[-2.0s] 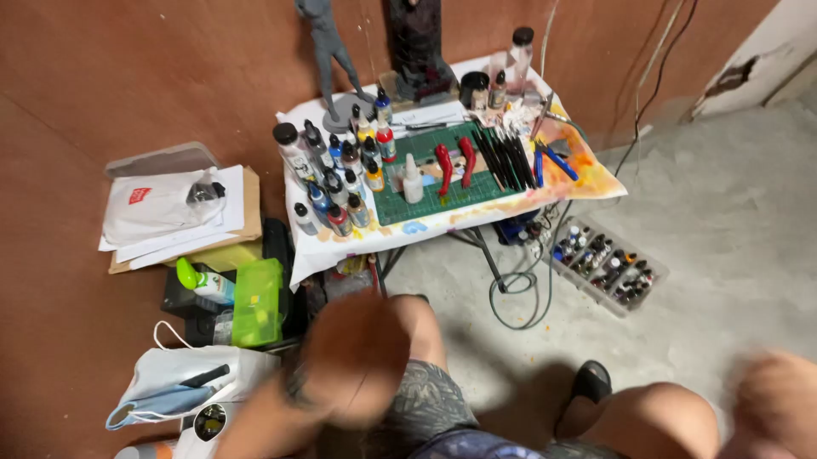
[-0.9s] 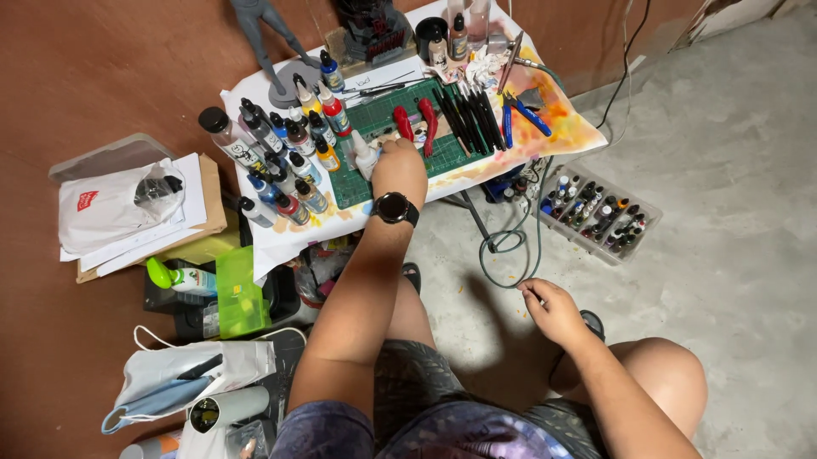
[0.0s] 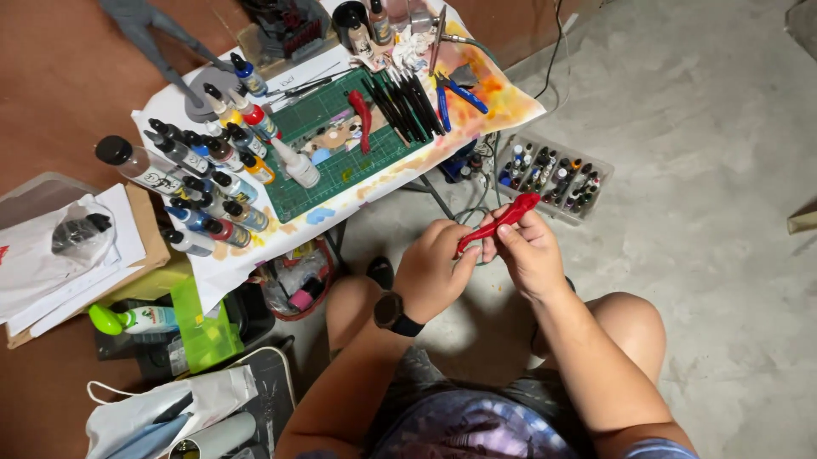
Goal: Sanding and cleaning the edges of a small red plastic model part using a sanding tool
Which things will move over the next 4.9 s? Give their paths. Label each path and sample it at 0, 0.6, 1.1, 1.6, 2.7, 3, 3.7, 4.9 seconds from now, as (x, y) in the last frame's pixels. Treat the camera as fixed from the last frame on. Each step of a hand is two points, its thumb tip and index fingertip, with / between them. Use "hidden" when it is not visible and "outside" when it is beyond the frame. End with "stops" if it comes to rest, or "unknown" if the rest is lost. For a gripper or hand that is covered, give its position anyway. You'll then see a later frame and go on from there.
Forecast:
red plastic figure arm: (503, 221) (518, 235) (522, 231) (527, 219) (534, 222) (530, 231) (552, 209) (448, 218)
small red figure hand: (461, 246) (471, 246) (481, 251) (492, 242) (493, 232) (485, 241) hidden (365, 147)
left hand: (474, 249)/(469, 232) (479, 248)/(476, 241) (465, 239)/(460, 234) (367, 124)/(354, 127) (456, 202)/(452, 184) (492, 245)/(491, 236) (400, 187)/(403, 172) (443, 213)/(454, 205)
right hand: (499, 228)/(495, 213) (505, 240)/(511, 228) (516, 235)/(520, 221) (524, 223)/(525, 210) (527, 222)/(530, 213) (518, 232)/(524, 224) (545, 213)/(543, 206) (502, 124)/(497, 118)

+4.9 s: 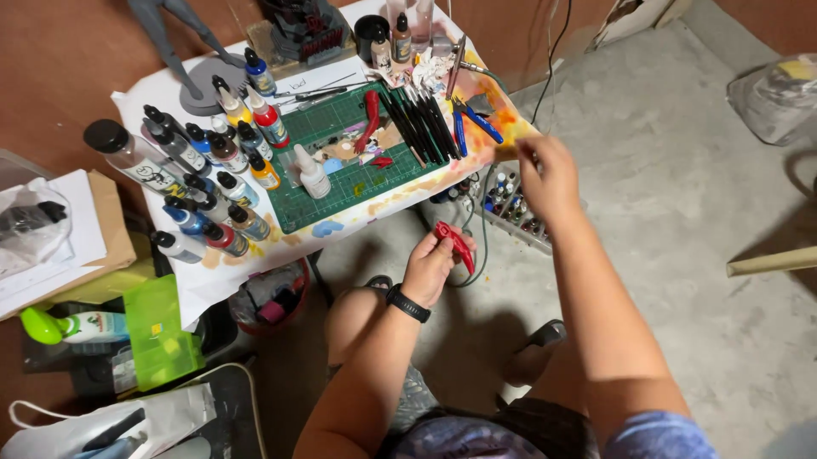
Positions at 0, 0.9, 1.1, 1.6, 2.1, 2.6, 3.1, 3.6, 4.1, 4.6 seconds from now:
red plastic figure arm: (457, 244) (515, 235) (535, 220) (576, 227) (576, 236) (581, 240) (566, 246) (566, 245) (571, 237) (561, 245)
gray sanding sponge: (480, 105) (575, 218) (593, 223) (630, 226) (620, 226) (615, 223) (586, 230) (581, 231) (611, 218) (569, 250)
left hand: (451, 238)/(460, 230) (508, 225)/(511, 215) (528, 213)/(527, 202) (566, 235)/(560, 227) (563, 241)/(580, 228) (572, 246)/(583, 229) (561, 249)/(574, 237) (557, 248)/(571, 243) (554, 250)/(569, 240) (554, 226)/(562, 223)
right hand: (515, 157)/(511, 151) (584, 220)/(588, 217) (598, 226)/(600, 225) (635, 227)/(638, 224) (625, 228)/(631, 224) (613, 245)/(602, 233) (600, 239)/(581, 231) (585, 246)/(568, 239) (620, 243)/(599, 231) (575, 259)/(573, 246)

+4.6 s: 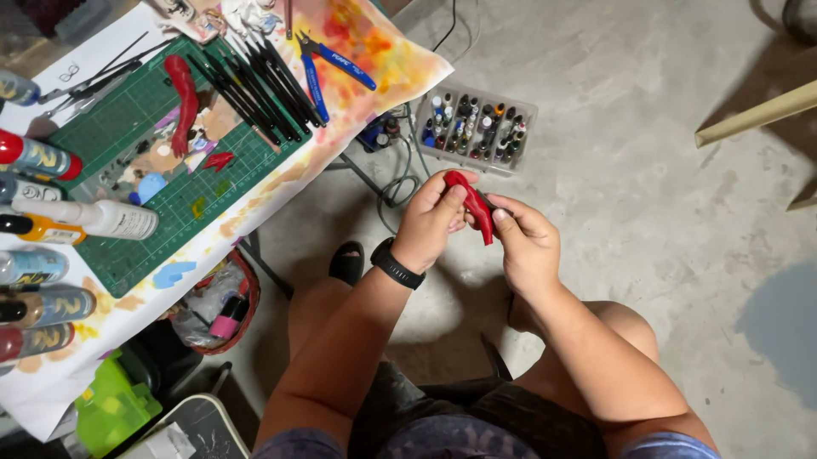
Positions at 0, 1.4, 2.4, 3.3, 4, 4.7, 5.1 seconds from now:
red plastic figure arm: (474, 204) (464, 232) (464, 230) (461, 226) (465, 242) (471, 227) (482, 217)
gray sanding sponge: (488, 203) (476, 214) (476, 208) (467, 226) (502, 201) (533, 179) (533, 210)
left hand: (459, 183)/(472, 174) (459, 190)/(466, 220) (461, 185)/(468, 216) (460, 193)/(466, 220) (466, 194)/(471, 231) (469, 204)/(496, 209) (476, 211)/(499, 194)
right hand: (499, 211)/(494, 196) (486, 239)/(466, 229) (483, 245)/(465, 232) (475, 254)/(459, 242) (516, 221)/(493, 211) (538, 212)/(537, 176) (530, 209)/(538, 192)

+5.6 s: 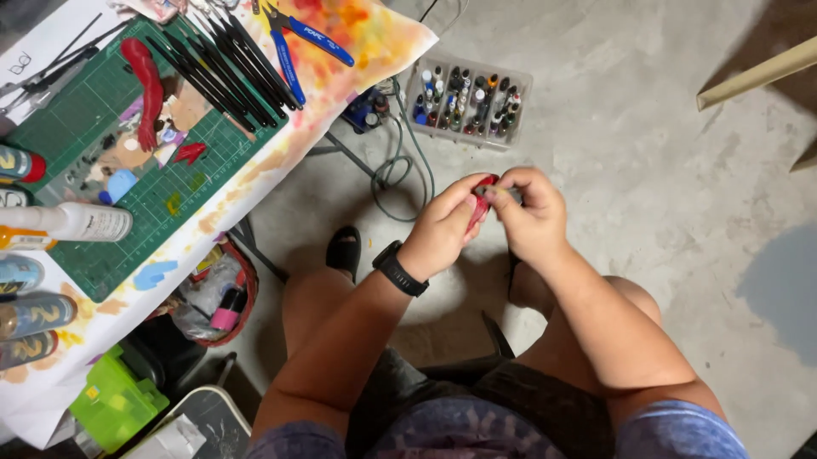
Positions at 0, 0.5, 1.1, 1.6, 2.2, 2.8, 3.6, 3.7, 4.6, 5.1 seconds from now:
gray sanding sponge: (499, 193) (495, 193) (496, 179) (523, 180) (501, 175) (507, 186) (505, 192) (508, 188) (526, 172) (522, 174)
left hand: (470, 192)/(491, 171) (470, 191)/(491, 169) (470, 191)/(492, 170) (474, 185)/(497, 174) (471, 184)/(486, 185) (472, 185)/(484, 189) (474, 185)/(489, 187) (472, 188)/(489, 189) (470, 185)/(491, 171) (481, 209)/(496, 176)
right hand: (491, 184)/(501, 182) (493, 180)/(502, 179) (487, 184)/(497, 183) (518, 174)/(527, 167) (489, 183)/(496, 179) (494, 181)/(500, 177) (504, 181)/(512, 176) (492, 188)/(500, 182) (521, 170)/(525, 158) (505, 171)/(512, 164)

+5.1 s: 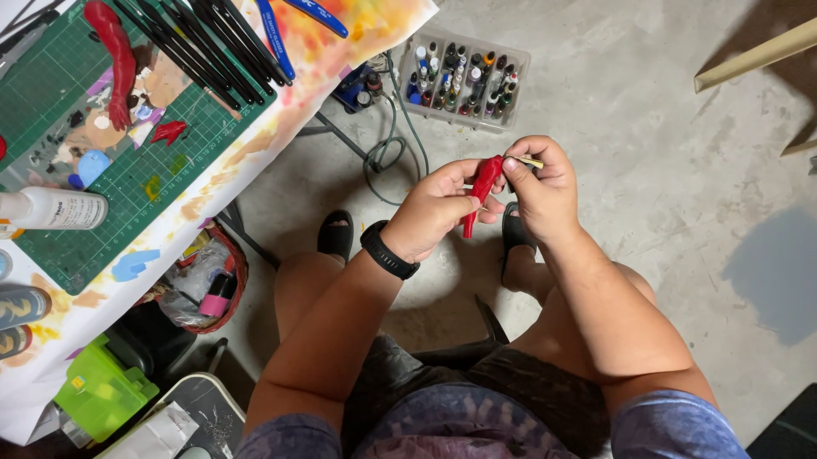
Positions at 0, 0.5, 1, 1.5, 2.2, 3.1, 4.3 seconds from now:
gray sanding sponge: (522, 163) (517, 166) (511, 176) (512, 184) (510, 188) (507, 201) (510, 198)
left hand: (480, 199)/(496, 165) (481, 184)/(494, 162) (474, 173)/(487, 148) (486, 196)/(484, 145) (484, 190)/(484, 154) (481, 191)/(485, 156) (477, 188)/(486, 150)
right hand: (505, 160)/(512, 153) (502, 160)/(508, 152) (501, 173)/(506, 165) (507, 174)/(509, 171) (496, 187)/(501, 187) (489, 203)/(498, 202) (491, 199)/(502, 198)

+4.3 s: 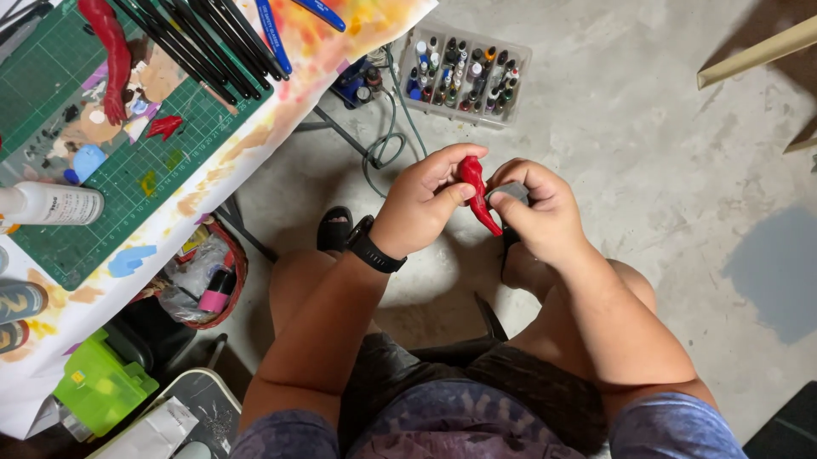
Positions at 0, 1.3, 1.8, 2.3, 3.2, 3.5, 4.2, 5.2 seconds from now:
left hand: (474, 186)/(483, 147) (474, 187)/(492, 154) (470, 186)/(488, 154) (475, 188)/(493, 149) (479, 194)/(490, 159) (477, 195)/(489, 160) (479, 190)/(492, 153) (461, 175)/(476, 147)
right hand: (489, 196)/(500, 195) (476, 190)/(479, 190) (473, 190)/(478, 190) (505, 178)/(507, 179) (486, 197)/(494, 199) (485, 203)/(494, 203) (490, 191)/(493, 187) (476, 209)/(481, 204)

